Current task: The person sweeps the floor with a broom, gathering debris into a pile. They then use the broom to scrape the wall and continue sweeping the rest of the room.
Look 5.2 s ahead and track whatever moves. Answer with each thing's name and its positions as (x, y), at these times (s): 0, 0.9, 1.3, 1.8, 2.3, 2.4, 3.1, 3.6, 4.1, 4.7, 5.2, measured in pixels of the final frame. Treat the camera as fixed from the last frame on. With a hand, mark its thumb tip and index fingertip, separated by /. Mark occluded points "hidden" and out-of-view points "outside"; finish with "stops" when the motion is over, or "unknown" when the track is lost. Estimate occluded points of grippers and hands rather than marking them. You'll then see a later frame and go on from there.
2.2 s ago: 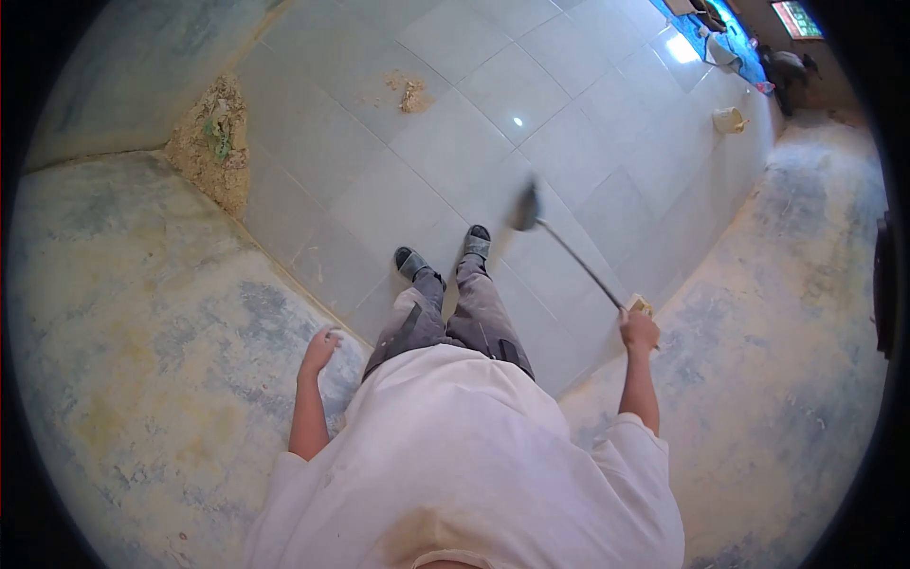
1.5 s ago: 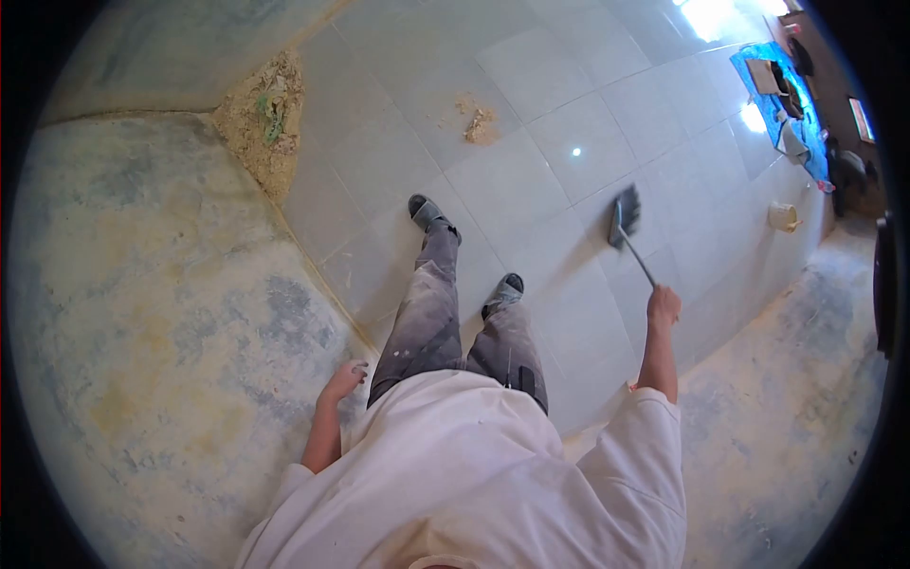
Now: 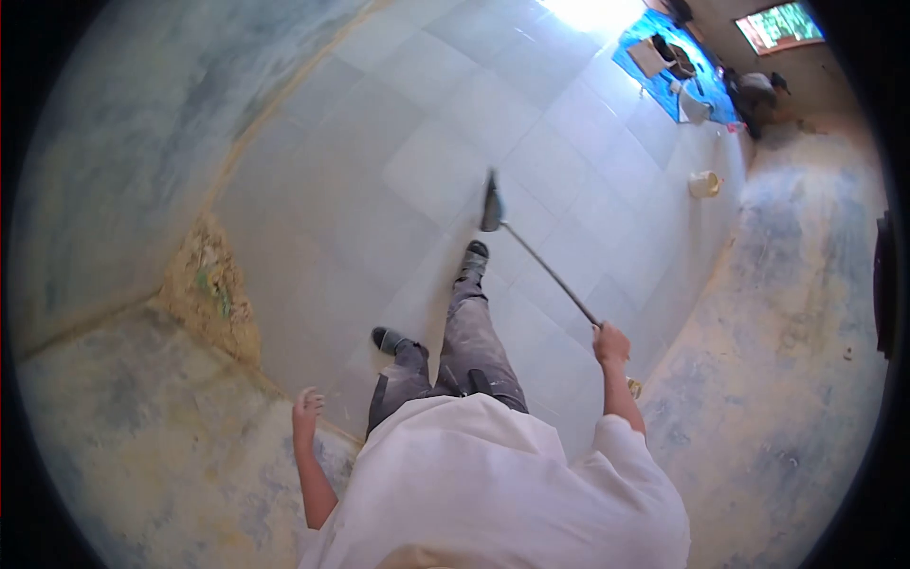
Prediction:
long-handled broom with dark bristles: (537, 259) (631, 188) (495, 160) (280, 201) (538, 161) (586, 163) (463, 113) (265, 228) (411, 225) (515, 222) (323, 227)
left hand: (313, 399)/(315, 389) (464, 265)/(465, 264) (411, 266)/(417, 261) (291, 305)/(295, 301) (316, 289)/(320, 289) (313, 273)/(319, 272) (350, 252)/(348, 253) (328, 321)/(333, 321) (307, 321)/(312, 320) (299, 296)/(305, 296) (329, 312)/(332, 314)
right hand: (595, 327)/(604, 333) (661, 223)/(661, 225) (559, 193)/(560, 188) (329, 211)/(335, 213) (575, 220)/(587, 237) (598, 210)/(605, 224) (420, 130)/(409, 135) (294, 263)/(301, 266) (473, 243)/(486, 245) (500, 263)/(495, 273) (374, 243)/(378, 247)

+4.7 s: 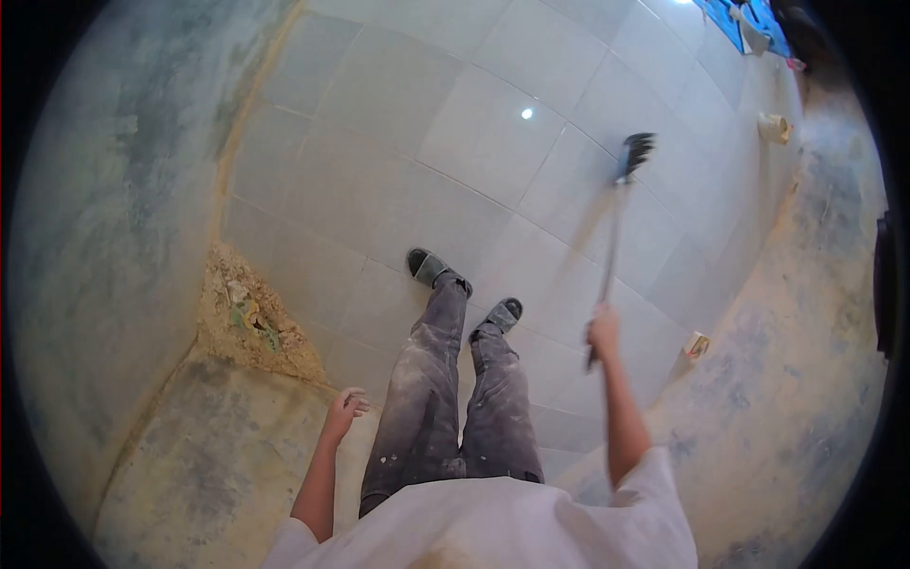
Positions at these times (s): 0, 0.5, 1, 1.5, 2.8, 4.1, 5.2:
long-handled broom with dark bristles: (614, 242) (356, 311) (762, 354) hidden (794, 147) (804, 110) (770, 171)
left hand: (357, 400)/(363, 394) (399, 415)/(402, 409) (517, 406)/(507, 395) (543, 363)/(541, 340) (763, 1)/(748, 0) unknown
right hand: (599, 304)/(593, 317) (431, 304)/(437, 302) (778, 351)/(777, 345) unknown

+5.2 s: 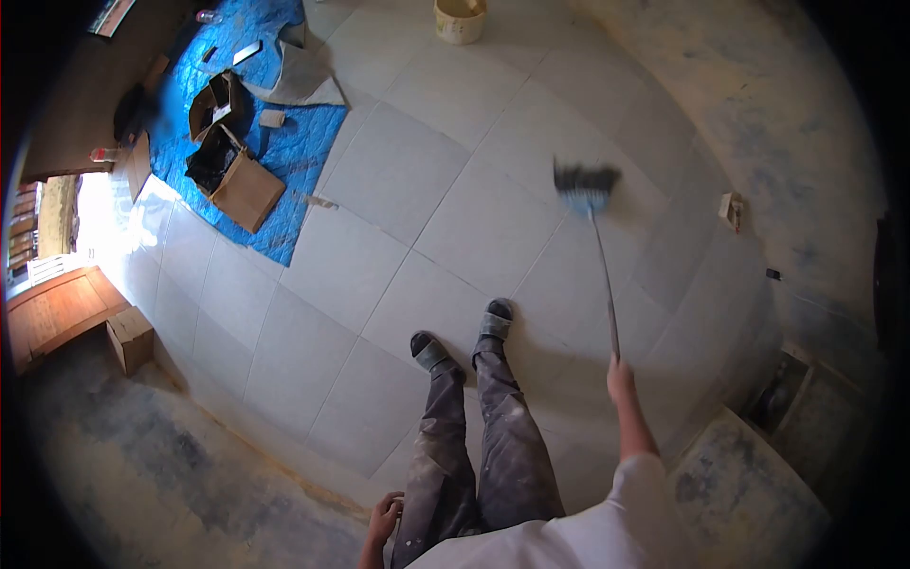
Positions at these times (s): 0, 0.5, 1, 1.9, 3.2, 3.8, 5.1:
long-handled broom with dark bristles: (601, 260) (571, 288) (518, 196) (575, 453) (582, 528) (627, 538) (770, 298)
left hand: (398, 504)/(405, 496) (396, 510)/(403, 503) (353, 522)/(358, 512) (402, 522)/(404, 516) (479, 535)/(483, 526) (597, 477)/(599, 468) (629, 422)/(625, 409)
right hand: (615, 354)/(616, 367) (582, 428)/(577, 441) (567, 274)/(572, 283) (560, 538)/(560, 537) (547, 568)/(541, 568) (609, 563)/(605, 563) (759, 372)/(752, 377)

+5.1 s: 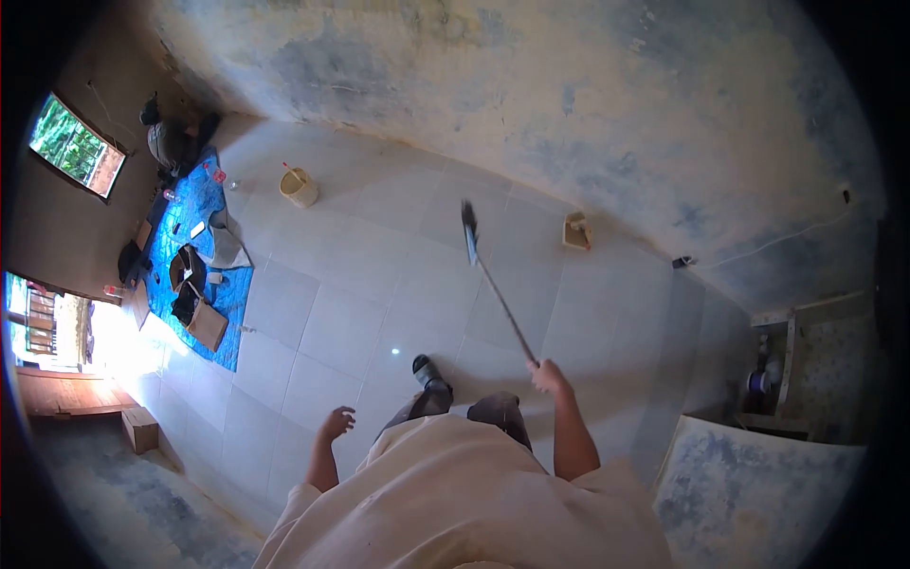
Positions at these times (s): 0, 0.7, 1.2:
long-handled broom with dark bristles: (496, 292) (529, 192) (537, 138)
left hand: (349, 418)/(354, 412) (401, 353)/(405, 352) (468, 330)/(467, 327)
right hand: (528, 365)/(531, 374) (563, 152)/(564, 159) (560, 89)/(561, 96)

